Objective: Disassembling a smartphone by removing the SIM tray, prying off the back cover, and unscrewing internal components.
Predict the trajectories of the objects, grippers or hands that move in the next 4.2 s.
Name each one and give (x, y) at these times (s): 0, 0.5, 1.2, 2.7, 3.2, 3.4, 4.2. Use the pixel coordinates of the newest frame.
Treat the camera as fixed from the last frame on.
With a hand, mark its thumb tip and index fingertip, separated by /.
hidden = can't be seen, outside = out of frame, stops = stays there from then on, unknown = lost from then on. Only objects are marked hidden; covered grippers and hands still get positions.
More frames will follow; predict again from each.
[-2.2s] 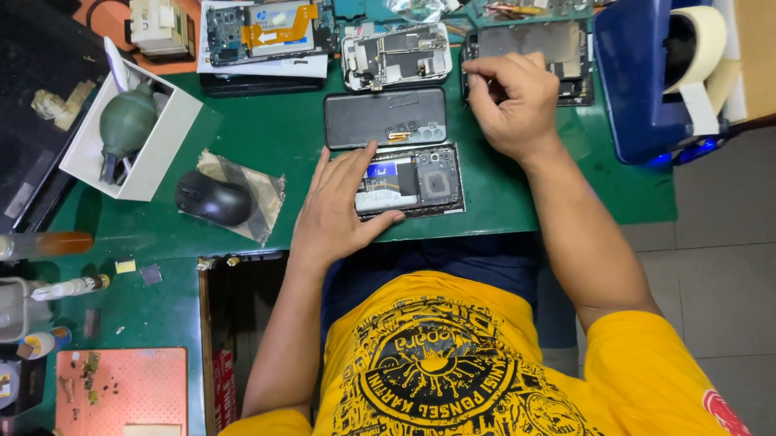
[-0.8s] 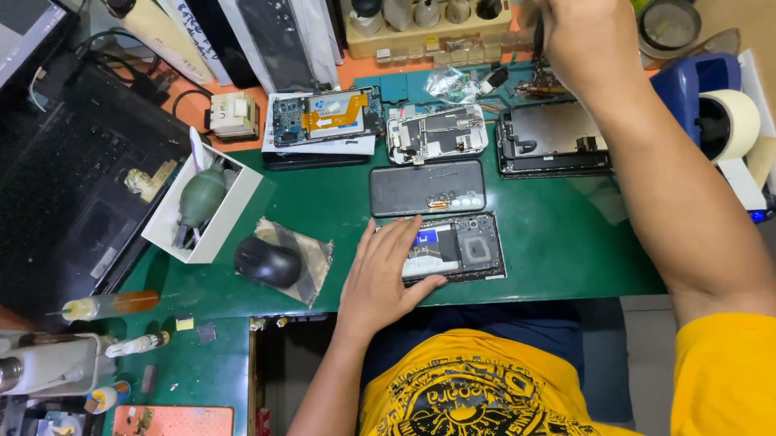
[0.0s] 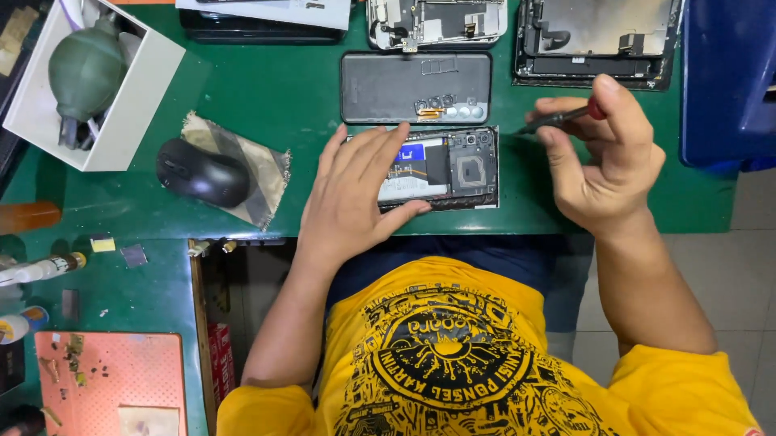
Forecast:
precision screwdriver with red cap: (558, 119) (482, 121) (553, 97) (570, 28) (564, 31) (563, 33) (480, 108)
left hand: (430, 205)/(407, 129) (430, 208)/(407, 124) (432, 204)/(406, 124) (468, 109)/(456, 102) (465, 108)/(468, 99) (468, 105)/(471, 98) (452, 58)/(455, 53)
right hand: (548, 127)/(605, 82) (478, 131)/(509, 97) (538, 112)/(612, 53) (546, 45)/outside (544, 49)/outside (542, 52)/outside (473, 127)/(477, 86)

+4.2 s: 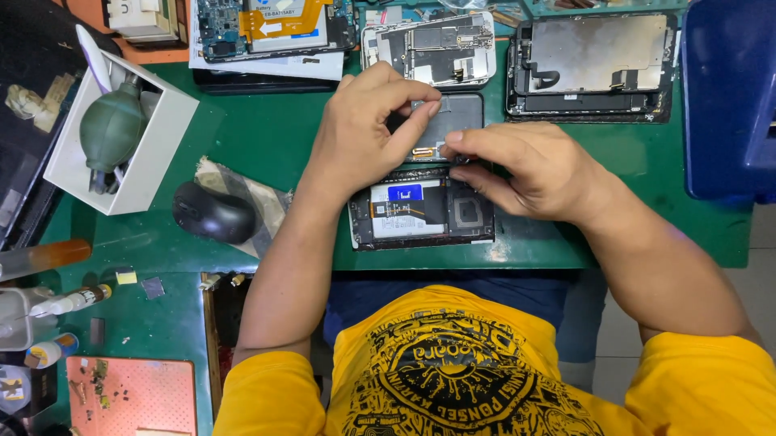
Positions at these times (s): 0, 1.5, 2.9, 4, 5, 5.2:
precision screwdriver with red cap: (461, 156) (462, 179) (461, 176) (470, 155) (509, 113) (481, 147)
left hand: (434, 108)/(437, 102) (442, 197)/(477, 122) (455, 184)/(449, 177) (446, 189)/(445, 168) (446, 131)/(459, 115) (436, 121)/(449, 106)
right hand: (457, 172)/(454, 138) (465, 180)/(447, 172) (457, 187)/(452, 165) (463, 165)/(460, 128) (499, 118)/(539, 67) (475, 171)/(476, 123)

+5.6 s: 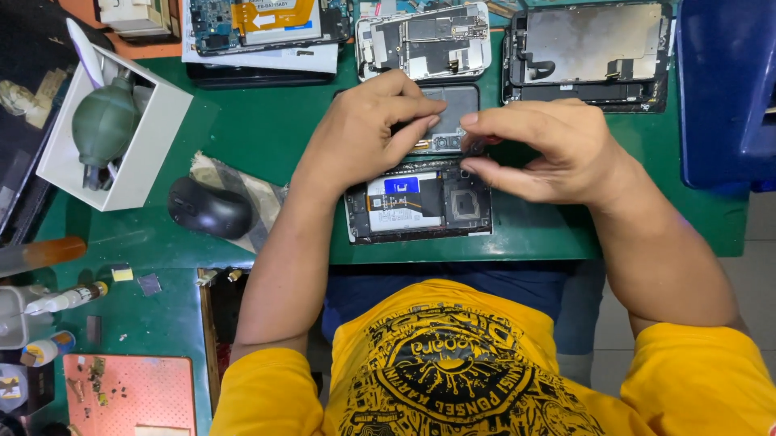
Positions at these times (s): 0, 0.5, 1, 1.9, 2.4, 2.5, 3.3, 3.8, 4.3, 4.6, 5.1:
precision screwdriver with red cap: (472, 144) (486, 130) (452, 182) (437, 197) (443, 206) (452, 193) (453, 206) (453, 203) (496, 205) (563, 178) (513, 218)
left hand: (434, 118)/(444, 108) (406, 245)/(402, 184) (433, 231)/(421, 184) (435, 225)/(421, 192) (436, 230)/(425, 178) (437, 224)/(415, 148) (463, 223)/(428, 111) (436, 219)/(432, 205) (443, 202)/(433, 201) (436, 146)/(426, 146) (424, 172)/(435, 167)
right hand: (462, 164)/(468, 120) (473, 138)/(495, 94) (450, 201)/(439, 170) (434, 209)/(427, 185) (437, 220)/(434, 177) (450, 200)/(445, 168) (453, 202)/(440, 184) (450, 207)/(456, 174) (490, 215)/(537, 177) (549, 183)/(629, 147) (502, 224)/(558, 196)

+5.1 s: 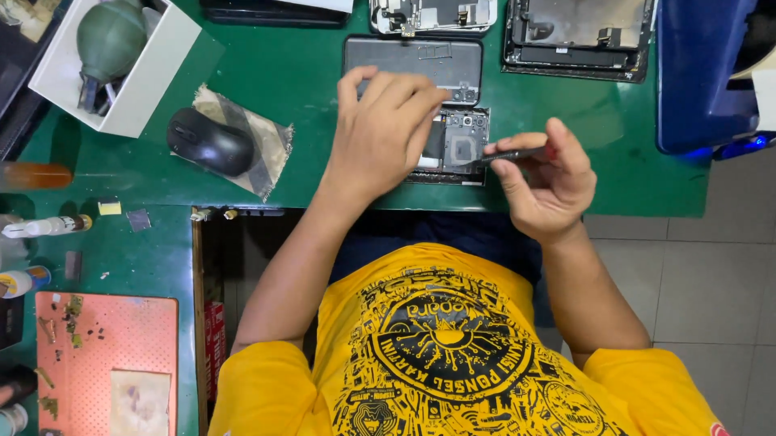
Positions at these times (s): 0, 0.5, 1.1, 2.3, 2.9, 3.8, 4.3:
precision screwdriver with red cap: (512, 154) (480, 159) (459, 165) (457, 163) (452, 169) (467, 161) (534, 157)
left hand: (434, 105)/(443, 101) (429, 164)/(430, 157) (429, 165)/(427, 156) (447, 177)/(452, 97) (474, 186)/(454, 74) (440, 177)/(437, 166) (452, 154)/(443, 149)
right hand: (499, 165)/(557, 125) (470, 164)/(504, 126) (451, 173)/(465, 145) (458, 165)/(456, 141) (449, 178)/(457, 152) (460, 169)/(472, 128) (518, 170)/(582, 120)

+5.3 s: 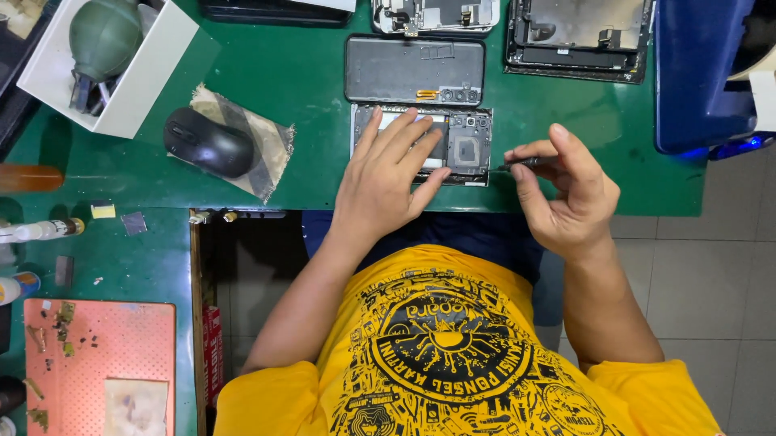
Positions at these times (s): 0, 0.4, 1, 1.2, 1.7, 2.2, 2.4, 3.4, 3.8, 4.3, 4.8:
precision screwdriver with red cap: (529, 162) (525, 163) (527, 163) (521, 167) (505, 172) (514, 170) (501, 175) (502, 174) (507, 170) (510, 172) (537, 190)
left hand: (451, 168)/(441, 133) (451, 169)/(441, 133) (450, 170)/(440, 134) (449, 170)/(439, 133) (450, 171)/(440, 135) (455, 178)/(440, 136) (458, 179)/(440, 138) (456, 182)/(439, 141) (456, 180)/(440, 140) (463, 182)/(449, 150) (495, 175)/(490, 163)
right hand: (516, 169)/(557, 124) (512, 170)/(548, 128) (509, 163)/(544, 129) (500, 164)/(532, 133) (500, 179)/(496, 157) (506, 176)/(501, 139) (503, 179)/(531, 177) (508, 164)/(543, 171) (515, 184)/(500, 147) (518, 195)/(516, 154) (565, 196)/(548, 171)

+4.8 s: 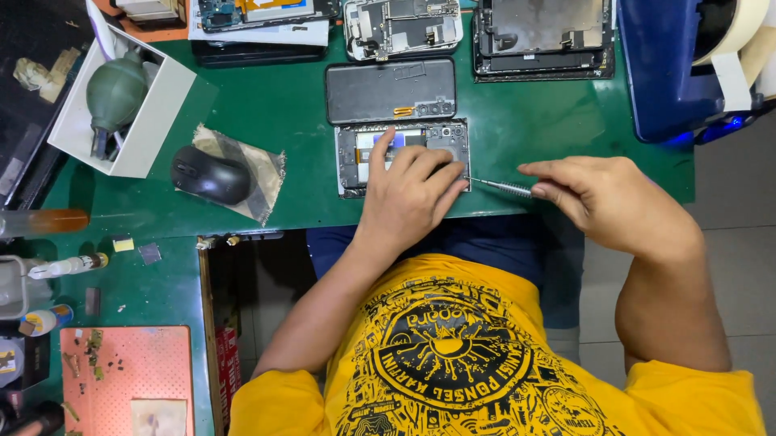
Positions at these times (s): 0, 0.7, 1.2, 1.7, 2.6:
precision screwdriver with red cap: (512, 189) (539, 170) (538, 125) (564, 116) (563, 104)
left hand: (467, 178)/(461, 168) (447, 170)/(454, 179) (468, 169)/(457, 175) (470, 171)/(459, 172) (331, 60)/(350, 66)
right hand: (539, 193)/(521, 171) (568, 156)/(569, 135) (516, 131)/(555, 83) (549, 109)/(620, 61) (571, 91)/(624, 49)

